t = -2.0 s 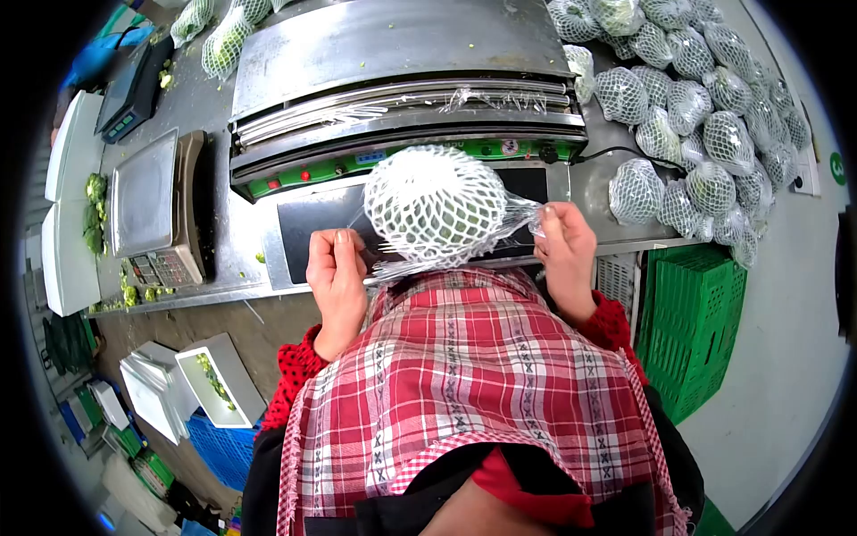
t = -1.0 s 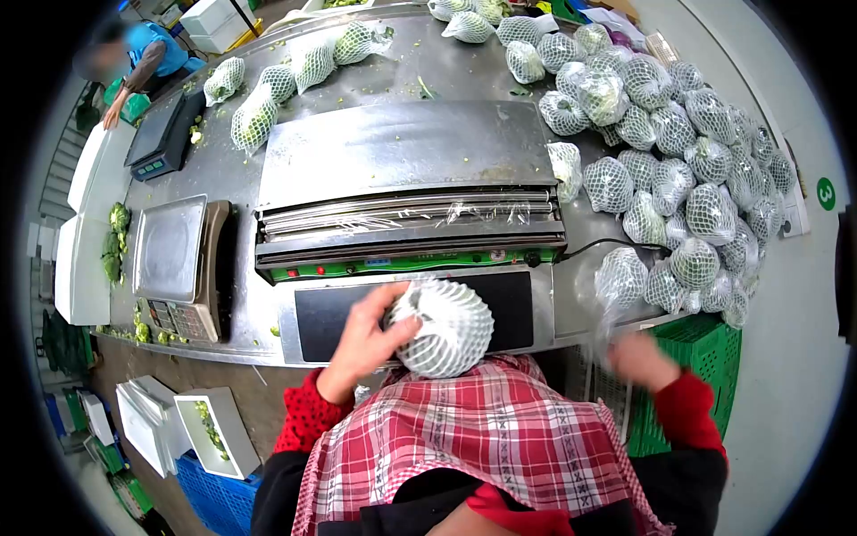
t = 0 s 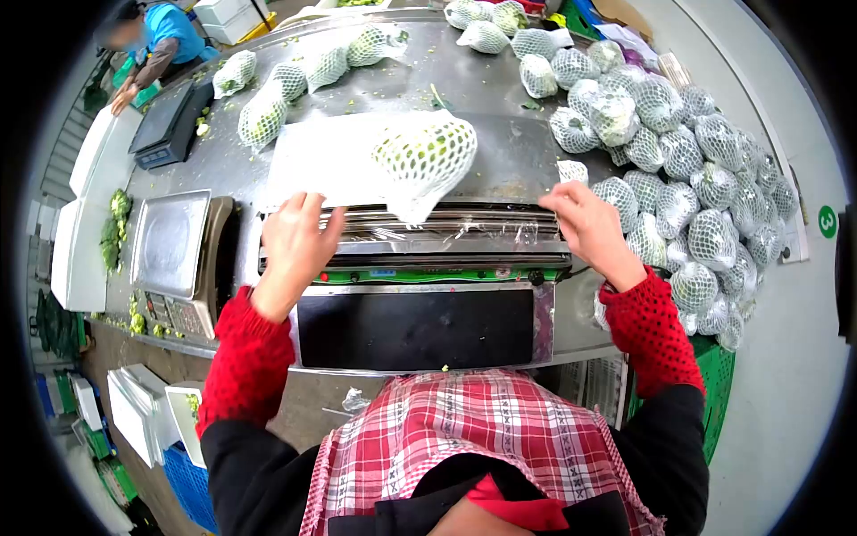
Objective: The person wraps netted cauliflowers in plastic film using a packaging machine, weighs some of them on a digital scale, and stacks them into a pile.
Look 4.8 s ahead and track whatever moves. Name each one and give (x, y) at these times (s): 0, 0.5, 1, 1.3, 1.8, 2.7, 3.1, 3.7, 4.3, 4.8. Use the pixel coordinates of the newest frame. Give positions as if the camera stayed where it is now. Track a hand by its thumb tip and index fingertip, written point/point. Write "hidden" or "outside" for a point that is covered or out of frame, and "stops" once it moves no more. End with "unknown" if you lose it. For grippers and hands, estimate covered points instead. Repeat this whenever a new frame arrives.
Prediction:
netted cauliflower: (424, 159) (424, 159) (424, 159) (407, 162) (421, 193) (420, 387) (458, 402) (501, 348) (613, 208) (607, 232)
netted cauliflower: (262, 118) (262, 118) (262, 118) (262, 118) (262, 118) (262, 118) (262, 118) (262, 118) (264, 118) (284, 96)
clear plastic film from the roll: (435, 233) (430, 241) (421, 160) (426, 169) (429, 208) (420, 238) stops
left hand: (324, 218)/(329, 189) (342, 235)/(342, 232) (333, 131)/(330, 130) (349, 163)/(373, 126) (359, 196)/(388, 138) (330, 375)/(328, 401) (454, 376)/(446, 366) (510, 346)/(494, 297) (242, 117)/(216, 124) (263, 102)/(270, 105)
right hand: (564, 218)/(545, 203) (523, 245)/(518, 242) (505, 117)/(501, 120) (498, 142)/(476, 107) (473, 218)/(468, 159) (541, 365)/(538, 379) (464, 377)/(455, 376) (570, 345)/(533, 313) (626, 238)/(640, 230) (628, 212)/(648, 196)

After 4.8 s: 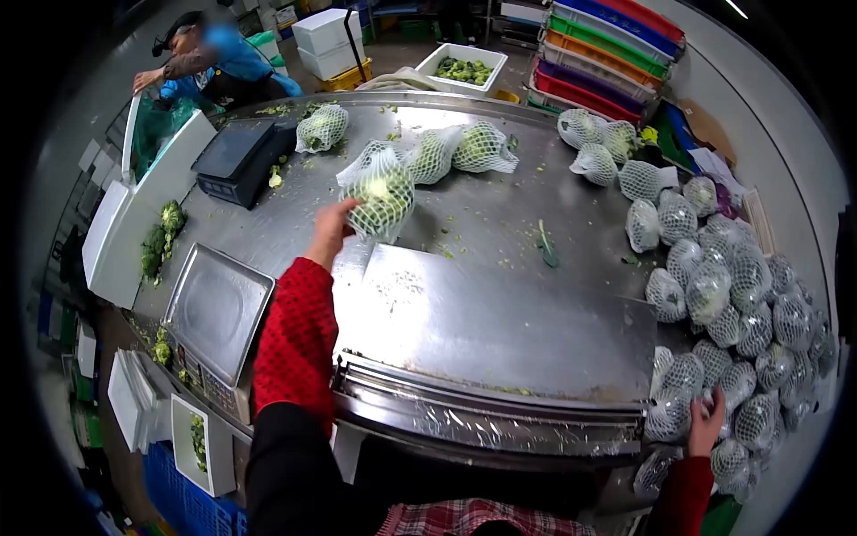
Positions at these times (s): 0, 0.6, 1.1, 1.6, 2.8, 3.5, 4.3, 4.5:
netted cauliflower: (379, 197) (550, 366) (556, 375) (563, 363) (474, 530) outside (702, 378) (700, 364)
netted cauliflower: (431, 155) (431, 155) (431, 155) (431, 155) (431, 155) (431, 155) (440, 149) (461, 155)
clear plastic film from the roll: (489, 423) (489, 423) (517, 463) (539, 362) (515, 428) stops
left hand: (353, 198)/(361, 202) (524, 383)/(501, 354) (415, 475)/(403, 490) (498, 333)/(540, 310) (405, 527)/outside outside (442, 160)/(427, 149) (450, 172)/(440, 154)
right hand: (696, 404)/(717, 388) (603, 370)/(619, 324) (621, 496)/(619, 508) (608, 358)/(607, 328) (568, 530)/outside outside (728, 364)/(734, 370) (707, 341)/(724, 322)

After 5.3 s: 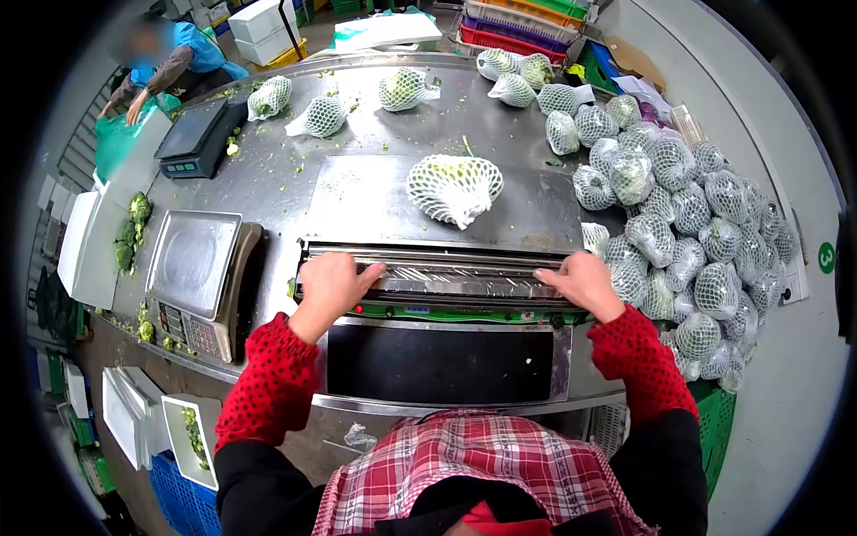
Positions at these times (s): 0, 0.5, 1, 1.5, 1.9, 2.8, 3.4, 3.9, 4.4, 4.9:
netted cauliflower: (454, 188) (454, 188) (461, 206) (467, 351) (452, 400) (500, 386) (621, 232) stops
netted cauliflower: (321, 117) (321, 117) (321, 117) (321, 117) (321, 117) (321, 117) (329, 112) (332, 101) (462, 196) (436, 184)
clear plastic film from the roll: (455, 280) (480, 302) (455, 235) (465, 324) (448, 278) (448, 278) (448, 278) (448, 278) (448, 278) (463, 297)
left hand: (377, 269)/(346, 279) (354, 307)/(346, 335) (413, 204)/(428, 164) (428, 367)/(429, 336) (347, 391)/(361, 411) (486, 384)/(480, 374) (340, 120)/(327, 88) (309, 97)/(313, 103) (415, 174)/(416, 187) (377, 290)/(369, 309)
right hand: (541, 274)/(567, 285) (594, 300)/(599, 319) (501, 210)/(490, 186) (516, 353)/(505, 330) (555, 370)/(544, 375) (548, 381)/(526, 364) (624, 205)/(643, 193) (530, 158)/(535, 129) (483, 223)/(505, 173) (563, 294)/(569, 314)

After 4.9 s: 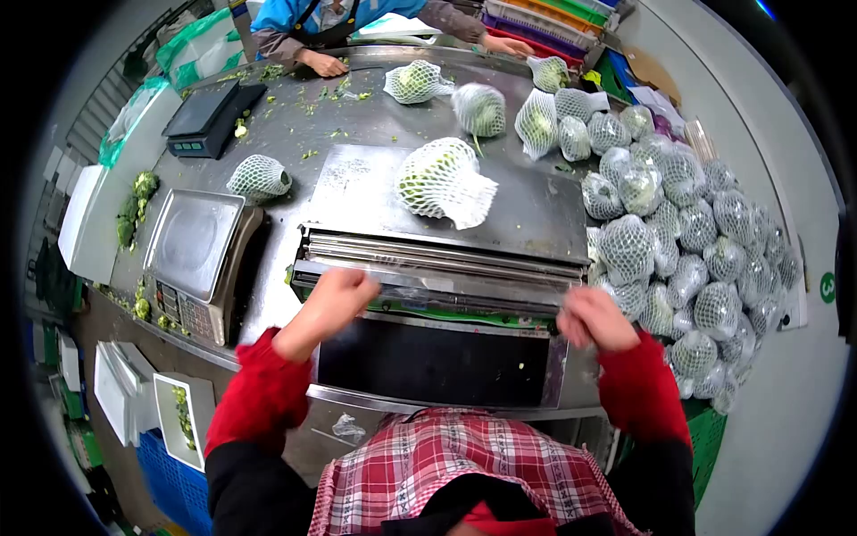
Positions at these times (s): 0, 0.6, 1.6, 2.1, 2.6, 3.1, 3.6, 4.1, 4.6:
netted cauliflower: (443, 181) (456, 185) (476, 371) (455, 434) (514, 474) (184, 256) (173, 272) (173, 272) (292, 177)
clear plastic film from the roll: (462, 297) (457, 220) (446, 273) stops
left hand: (375, 284)/(366, 303) (413, 198)/(415, 153) (384, 375)/(389, 377) (435, 430)/(431, 419) (478, 522)/(504, 441) (178, 242)/(183, 262) (93, 285)/(96, 300) (145, 248)/(134, 277) (278, 206)/(252, 163)
right hand: (563, 303)/(568, 324) (493, 178)/(483, 160) (543, 375)/(531, 385) (469, 432)/(468, 427) (489, 415)/(474, 408) (465, 378)/(461, 382) (461, 390)/(455, 397) (453, 396)/(453, 400) (459, 356)/(497, 287)

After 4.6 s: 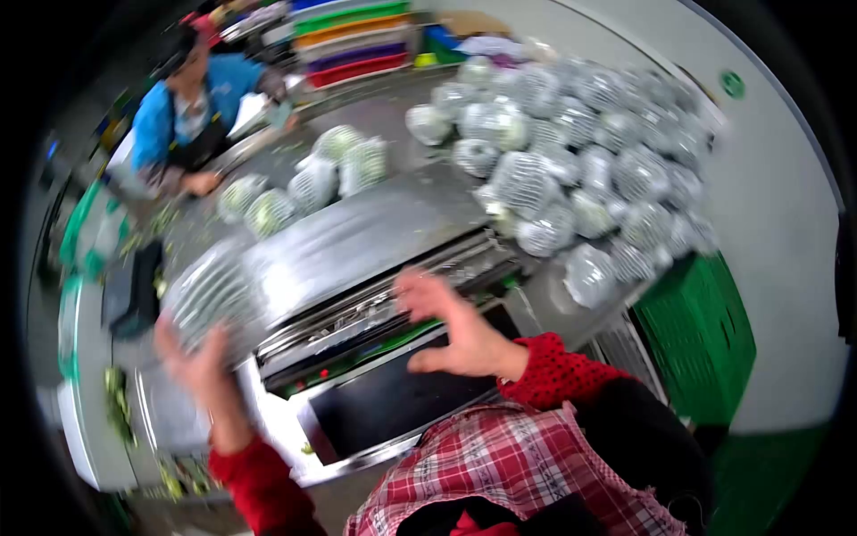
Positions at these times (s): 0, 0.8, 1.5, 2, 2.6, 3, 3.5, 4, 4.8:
netted cauliflower: (214, 297) (599, 225) stops
netted cauliflower: (312, 185) (320, 176) (382, 236) (363, 217) (363, 203) (366, 201) (365, 240) (370, 228) (363, 229)
clear plastic film from the roll: (382, 311) (382, 311) (382, 311) (382, 311) (382, 311) (382, 311) (382, 311) (382, 311) (417, 334)
left hand: (217, 326)/(183, 304) (320, 182)/(302, 165) (337, 215)/(323, 218) (362, 246)/(333, 224) (380, 231)/(376, 228) (374, 231)/(369, 218) (379, 266)/(347, 263) (389, 266)/(348, 229) (303, 380)/(311, 408)
right hand: (411, 359)/(410, 288) (615, 237)/(634, 225) (393, 223)/(409, 189) (372, 258)/(386, 257) (385, 263)/(377, 253) (374, 207)/(376, 170) (376, 245)/(370, 203) (393, 237)/(372, 186) (519, 262)/(524, 287)

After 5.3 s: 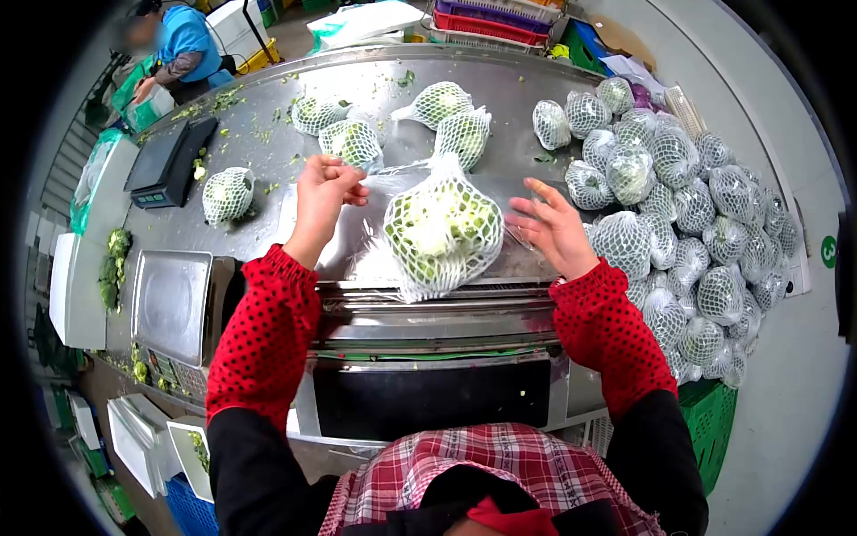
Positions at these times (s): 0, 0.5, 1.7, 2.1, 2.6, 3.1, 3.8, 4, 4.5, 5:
netted cauliflower: (443, 230) (457, 237) (465, 443) (525, 514) (693, 285) (662, 227) (683, 273) stops
netted cauliflower: (462, 137) (462, 137) (462, 137) (462, 137) (462, 137) (462, 139) (423, 251) (423, 251) (423, 251) (439, 246)
clear plastic film from the roll: (442, 234) (448, 258) (462, 321) (462, 321) (462, 321) (462, 321) (462, 321) (439, 315) (413, 262) (443, 268)
left hand: (359, 170)/(342, 160) (409, 231)/(436, 200) (445, 454)/(439, 453) (516, 532)/(557, 488) (553, 221)/(522, 176) (469, 118)/(450, 122) (351, 278)/(327, 271) (349, 319)/(328, 328) (241, 213)/(247, 245) (397, 259)/(417, 207)
right hand: (532, 201)/(525, 181) (492, 232)/(485, 195) (480, 446)/(476, 437) (514, 494)/(496, 483) (731, 296)/(721, 279) (668, 244)/(688, 223) (543, 289)/(547, 265) (542, 316)/(564, 319) (596, 204)/(604, 224) (485, 250)/(474, 209)

